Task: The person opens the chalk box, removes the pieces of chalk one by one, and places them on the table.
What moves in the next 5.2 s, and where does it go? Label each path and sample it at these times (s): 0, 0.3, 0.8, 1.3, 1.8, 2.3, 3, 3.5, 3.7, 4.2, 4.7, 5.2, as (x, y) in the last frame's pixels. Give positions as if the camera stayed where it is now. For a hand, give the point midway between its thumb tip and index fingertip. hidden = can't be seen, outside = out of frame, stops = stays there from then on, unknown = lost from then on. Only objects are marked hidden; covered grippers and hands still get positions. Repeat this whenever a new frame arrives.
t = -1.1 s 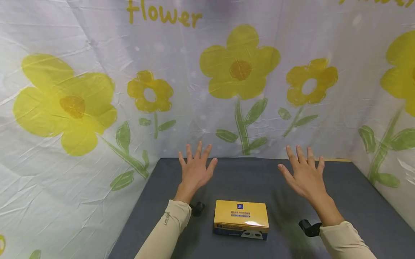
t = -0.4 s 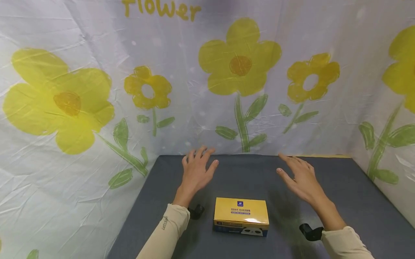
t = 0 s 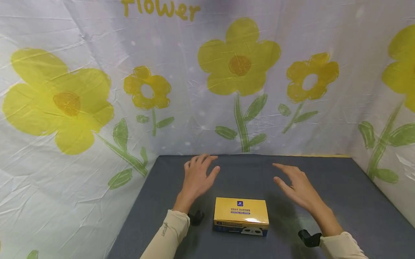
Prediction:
yellow and blue chalk box: (241, 217) (241, 217) (241, 217) (241, 217) (241, 216) (241, 215) (240, 211) stops
left hand: (214, 161) (216, 168) (218, 182) (220, 195) (218, 207) (218, 207) (218, 204) (218, 201) (218, 201) (218, 202) stops
right hand: (269, 171) (265, 177) (254, 192) (250, 202) (254, 210) (253, 208) (252, 204) (252, 202) (249, 201) (243, 200) (238, 205) (236, 204)

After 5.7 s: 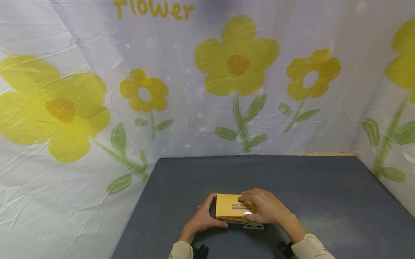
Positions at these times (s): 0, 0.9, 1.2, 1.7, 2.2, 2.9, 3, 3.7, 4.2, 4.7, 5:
right hand: (237, 207) (237, 204) (249, 205) (260, 206) (265, 214) (258, 199) (257, 196) (254, 185) (254, 185) (256, 184) (261, 191)

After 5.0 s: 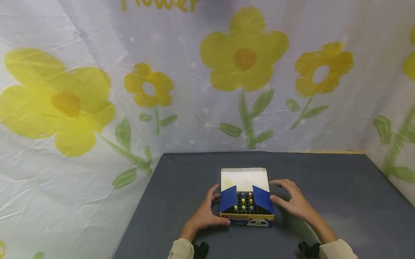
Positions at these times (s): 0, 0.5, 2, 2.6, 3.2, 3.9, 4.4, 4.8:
left hand: (221, 200) (227, 198) (210, 192) (211, 199) (214, 201) (212, 201) (217, 196) (222, 196)
right hand: (266, 189) (259, 199) (275, 195) (274, 203) (268, 205) (269, 204) (277, 205) (276, 203)

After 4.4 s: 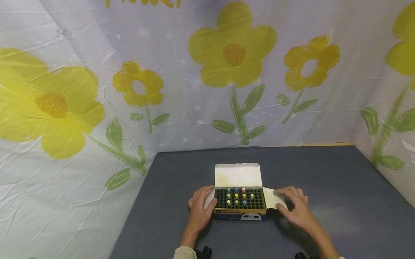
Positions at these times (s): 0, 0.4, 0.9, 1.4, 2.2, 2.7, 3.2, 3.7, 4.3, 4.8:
pale green chalk stick: (252, 196) (252, 196) (252, 196) (252, 196) (252, 197) (251, 196) (252, 193) (254, 190) (264, 192) (280, 194)
right hand: (270, 198) (269, 196) (261, 195) (250, 193) (246, 195) (245, 194) (246, 186) (249, 182) (259, 180) (275, 182)

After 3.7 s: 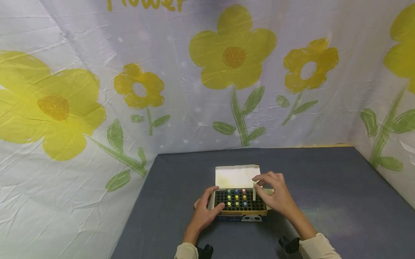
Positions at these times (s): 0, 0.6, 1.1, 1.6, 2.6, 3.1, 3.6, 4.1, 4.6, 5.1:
pale green chalk stick: (254, 191) (264, 194) (281, 196) (295, 206) (296, 221) stops
right hand: (250, 184) (260, 182) (276, 184) (288, 194) (284, 209) (286, 211) (286, 207) (287, 197) (281, 192) (271, 191)

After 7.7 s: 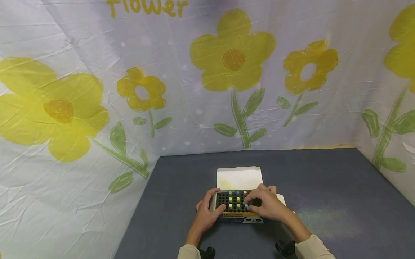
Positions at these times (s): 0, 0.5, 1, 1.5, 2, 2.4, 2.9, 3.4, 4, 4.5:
light blue chalk stick: (246, 206) (246, 205) (246, 202) (249, 200) (255, 198) (265, 198) (281, 200) (297, 207) (303, 219) (304, 223)
right hand: (241, 205) (241, 205) (241, 198) (243, 190) (249, 188) (260, 187) (275, 188) (290, 194) (294, 206) (294, 210)

